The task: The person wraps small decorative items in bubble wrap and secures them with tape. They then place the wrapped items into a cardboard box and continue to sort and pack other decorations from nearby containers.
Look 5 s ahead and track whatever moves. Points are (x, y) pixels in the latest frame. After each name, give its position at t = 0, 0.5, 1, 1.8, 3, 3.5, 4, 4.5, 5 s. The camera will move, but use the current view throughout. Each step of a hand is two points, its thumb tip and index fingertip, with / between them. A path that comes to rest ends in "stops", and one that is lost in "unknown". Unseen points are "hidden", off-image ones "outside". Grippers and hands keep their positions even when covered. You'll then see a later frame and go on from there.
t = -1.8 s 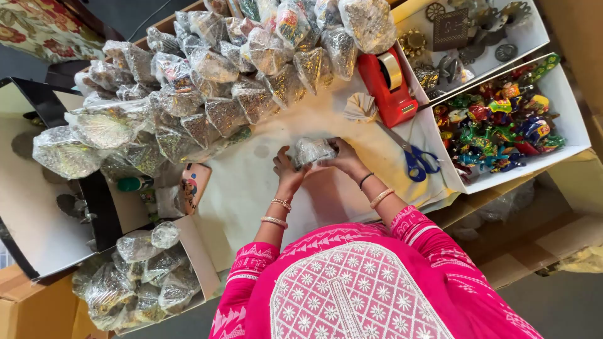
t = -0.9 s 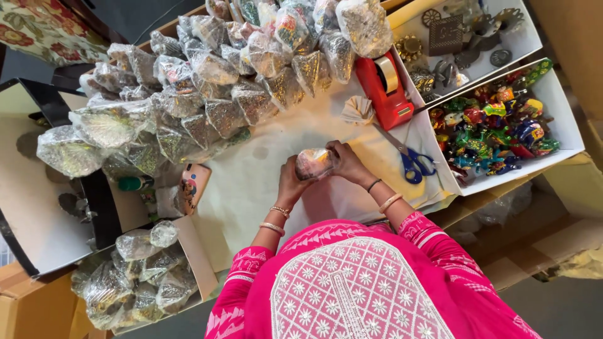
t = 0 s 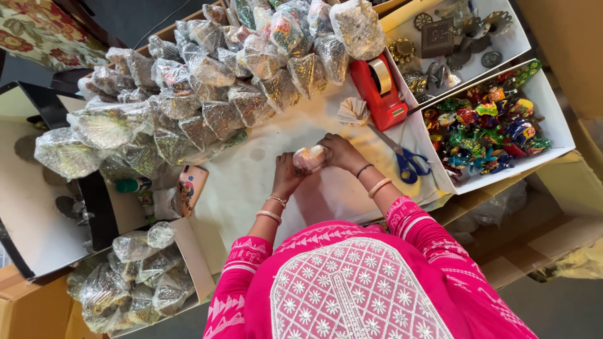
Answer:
small bubble-wrapped ornament: (310, 158) (304, 144) stops
left hand: (310, 173)/(299, 154) (303, 174)/(305, 163) (306, 170)/(309, 151) (300, 165)/(304, 153) (302, 157)/(291, 149) (305, 153)/(288, 139) (308, 164)/(310, 151) stops
right hand: (323, 166)/(319, 148) (320, 157)/(325, 144) (316, 146)/(325, 136) (322, 161)/(314, 153) stops

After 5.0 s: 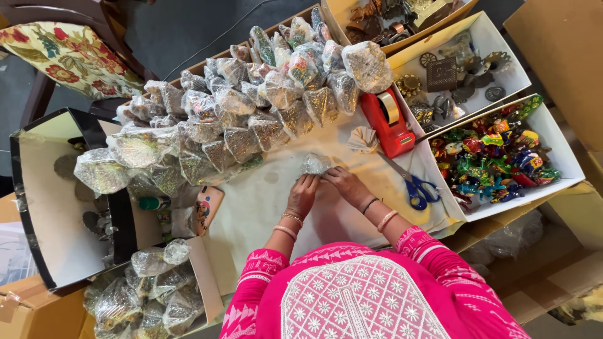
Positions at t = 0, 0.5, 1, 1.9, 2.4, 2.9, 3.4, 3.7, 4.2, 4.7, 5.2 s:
left hand: (316, 184)/(318, 176) (315, 187)/(320, 172) (315, 185)/(320, 169) (314, 186)/(321, 170) (314, 186)/(321, 170) (315, 188)/(321, 171) (314, 189)/(321, 172) (314, 191)/(319, 172) (314, 193)/(319, 172) (315, 192)/(319, 172) (308, 186)/(307, 166)
right hand: (330, 182)/(322, 177) (327, 176)/(326, 164) (405, 182)/(406, 178) (401, 128)/(405, 125) (408, 132)/(413, 131) (403, 142)/(404, 144) (351, 166)/(353, 164) (327, 168)/(329, 164) (326, 171)/(326, 158) (334, 171)/(334, 163) (338, 162)/(341, 159)

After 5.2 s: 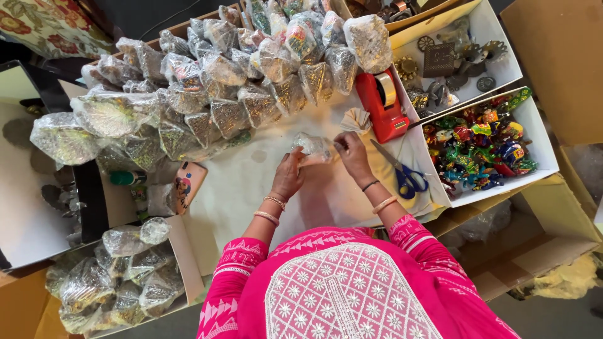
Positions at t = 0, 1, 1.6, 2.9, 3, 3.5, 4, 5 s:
small bubble-wrapped ornament: (313, 150) (304, 146) (312, 145) (312, 147) (313, 146) (304, 147) (300, 146) (305, 146)
left hand: (301, 169)/(302, 147) (304, 177)/(313, 154) (306, 175)/(315, 155) (305, 176)/(314, 156) (305, 176)/(315, 156) (304, 177)/(313, 157) (304, 176)/(306, 158) (305, 179)/(308, 157)
right hand: (333, 145)/(336, 142) (316, 151)/(316, 145) (411, 110)/(412, 110) (397, 130)/(399, 132) (393, 143)/(394, 146) (316, 149)/(319, 145) (310, 155)/(312, 150) (315, 155)/(317, 143)

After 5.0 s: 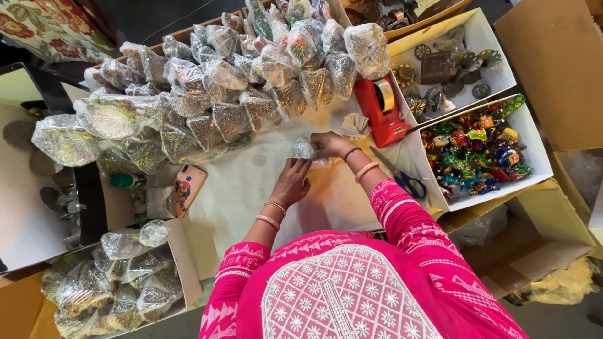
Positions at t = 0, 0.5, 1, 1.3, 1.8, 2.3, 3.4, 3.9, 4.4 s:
left hand: (306, 182)/(310, 161) (305, 179)/(309, 161) (291, 162)/(291, 152) (295, 173)/(296, 161) (300, 167)/(300, 162) (301, 165)/(302, 163) (300, 165)/(299, 154) stops
right hand: (315, 159)/(317, 147) (321, 154)/(318, 149) (308, 168)/(305, 161) (310, 167)/(306, 160) (312, 163)/(312, 152) (411, 117)/(413, 112) (400, 130)/(404, 131) stops

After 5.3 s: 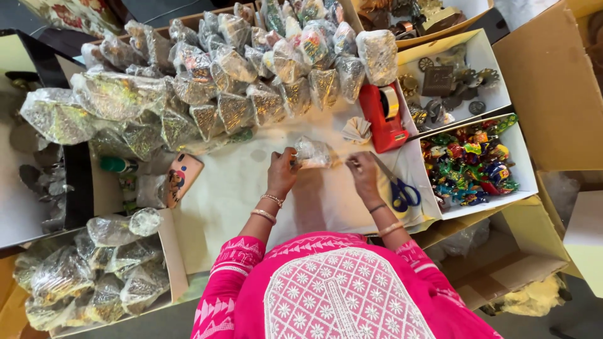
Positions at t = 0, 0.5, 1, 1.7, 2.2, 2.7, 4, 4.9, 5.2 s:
small bubble-wrapped ornament: (313, 153) (301, 154) (301, 152) (301, 152) (303, 150) (310, 156) (281, 195) (294, 187) (293, 185)
left hand: (300, 166)/(295, 153) (299, 165)/(294, 154) (298, 167)/(296, 157) (296, 166)/(297, 158) (300, 166)/(300, 162) (295, 167)/(289, 152) (268, 195)/(269, 181) (282, 200)/(277, 178) (287, 199)/(282, 178)
right hand: (345, 162)/(350, 158) (300, 159)/(304, 156) (299, 159)/(301, 153) (304, 158)/(301, 156) (304, 166)/(303, 161) (327, 151)/(332, 143) (299, 227)/(294, 212) (315, 184)/(302, 172) (321, 174)/(300, 176)

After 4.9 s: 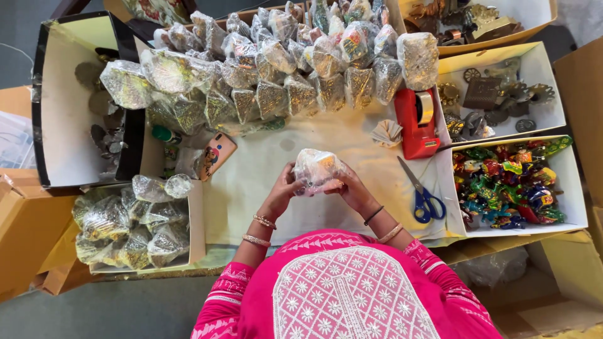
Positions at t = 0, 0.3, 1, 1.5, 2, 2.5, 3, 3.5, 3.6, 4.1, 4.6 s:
small bubble-wrapped ornament: (318, 171) (317, 170) (286, 163) (233, 171) (241, 173) (270, 170) (272, 160) (268, 162) (265, 164) (264, 163) (261, 161)
left hand: (303, 180)/(303, 162) (309, 181)/(308, 162) (270, 176)/(270, 158) (218, 187)/(220, 173) (231, 188)/(229, 175) (269, 180)/(258, 172) (273, 169)/(255, 158) (267, 175)/(249, 162) (261, 177)/(244, 165) (260, 177)/(255, 170) (275, 186)/(274, 184)
right hand: (337, 171)/(327, 160) (345, 163)/(326, 163) (358, 182)/(359, 165) (362, 180)/(362, 165) (364, 182)/(363, 167) stops

